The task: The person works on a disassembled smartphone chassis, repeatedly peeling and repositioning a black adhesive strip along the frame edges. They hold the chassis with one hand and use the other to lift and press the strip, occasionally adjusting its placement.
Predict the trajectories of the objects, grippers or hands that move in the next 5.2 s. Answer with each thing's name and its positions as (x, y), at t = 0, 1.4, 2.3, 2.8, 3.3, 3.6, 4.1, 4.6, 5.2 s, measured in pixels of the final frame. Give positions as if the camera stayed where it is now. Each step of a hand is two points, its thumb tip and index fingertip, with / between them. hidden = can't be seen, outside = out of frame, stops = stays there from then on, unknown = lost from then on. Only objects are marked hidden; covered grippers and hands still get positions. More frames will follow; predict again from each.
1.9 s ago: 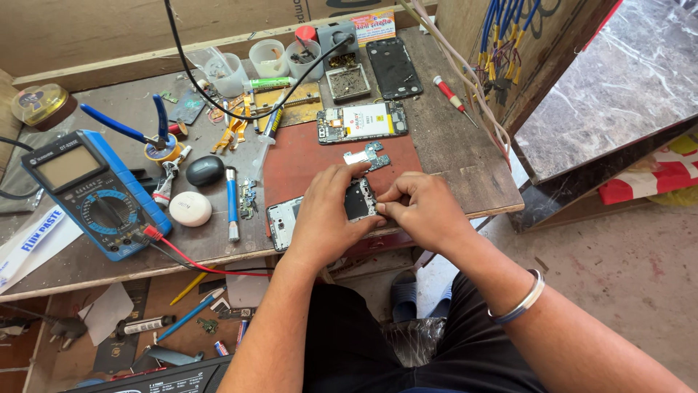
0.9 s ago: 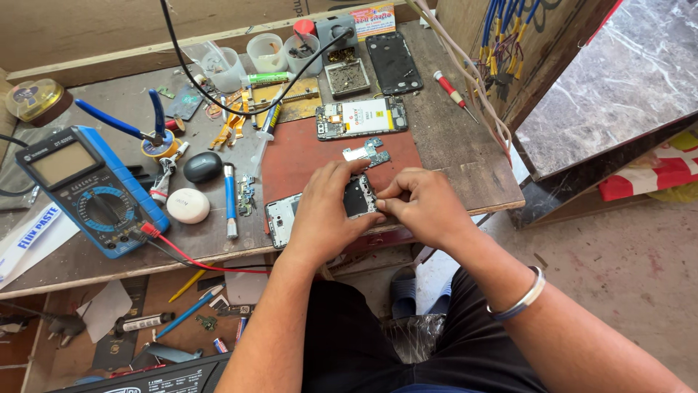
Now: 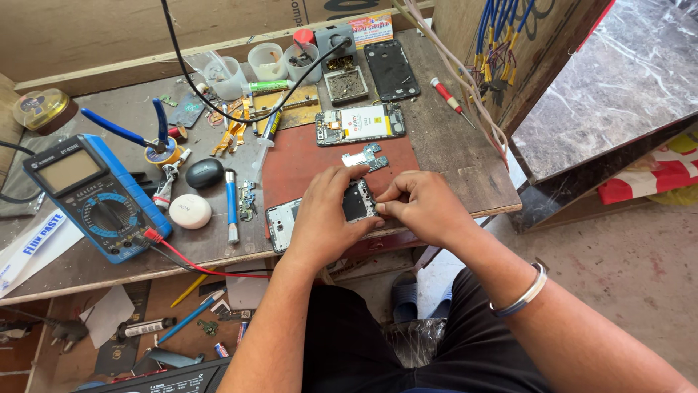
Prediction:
thin black adhesive strip: (375, 203) (373, 200) (377, 182) (372, 188) stops
left hand: (379, 223)/(363, 169) (379, 225)/(365, 170) (363, 202)/(356, 182) (358, 195)/(359, 177) (359, 197)/(352, 175) (357, 194)/(351, 173) (357, 193)/(350, 175) (361, 192)/(352, 176) (357, 201)/(356, 198)
right hand: (380, 207)/(380, 202) (381, 208)/(382, 202) (385, 189)/(383, 182) (379, 195)/(380, 188) stops

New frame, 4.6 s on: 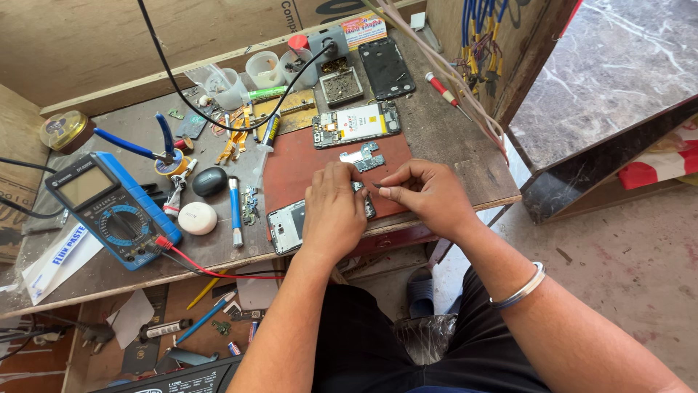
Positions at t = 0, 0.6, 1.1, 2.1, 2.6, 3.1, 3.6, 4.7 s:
left hand: (364, 191)/(355, 175) (360, 201)/(359, 197) (357, 196)/(354, 191) (355, 196)/(346, 193) (351, 195)/(342, 194) (350, 184)/(345, 193) (349, 198)/(342, 184) (361, 194)/(354, 197)

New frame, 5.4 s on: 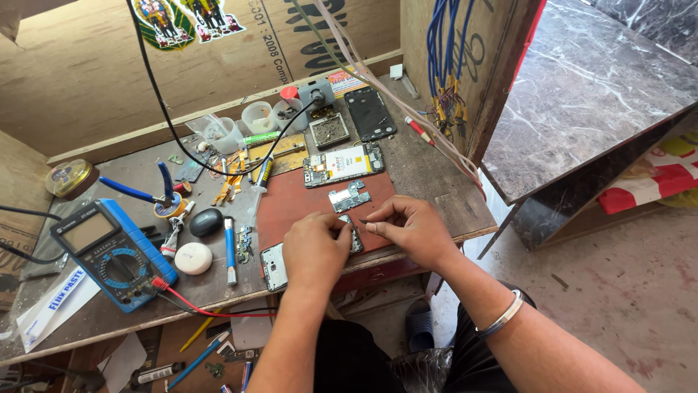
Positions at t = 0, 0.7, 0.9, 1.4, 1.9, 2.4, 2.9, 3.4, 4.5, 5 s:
left hand: (349, 227)/(341, 229) (346, 225)/(339, 225) (350, 228)/(342, 229) (346, 223)/(341, 225) (351, 227)/(346, 226) (350, 225)/(340, 227) (359, 258)/(352, 253) (356, 264)/(340, 222) (358, 260)/(343, 254) (350, 257)/(333, 255)

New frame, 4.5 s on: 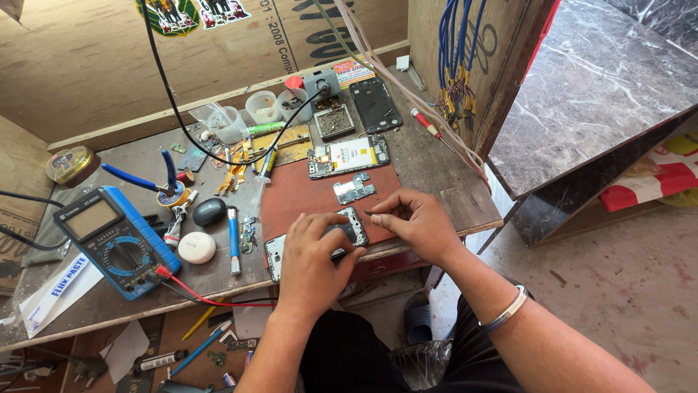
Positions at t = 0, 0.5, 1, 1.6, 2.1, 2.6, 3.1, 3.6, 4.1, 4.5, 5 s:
left hand: (360, 252)/(346, 246) (353, 249)/(336, 247) (359, 250)/(343, 223) stops

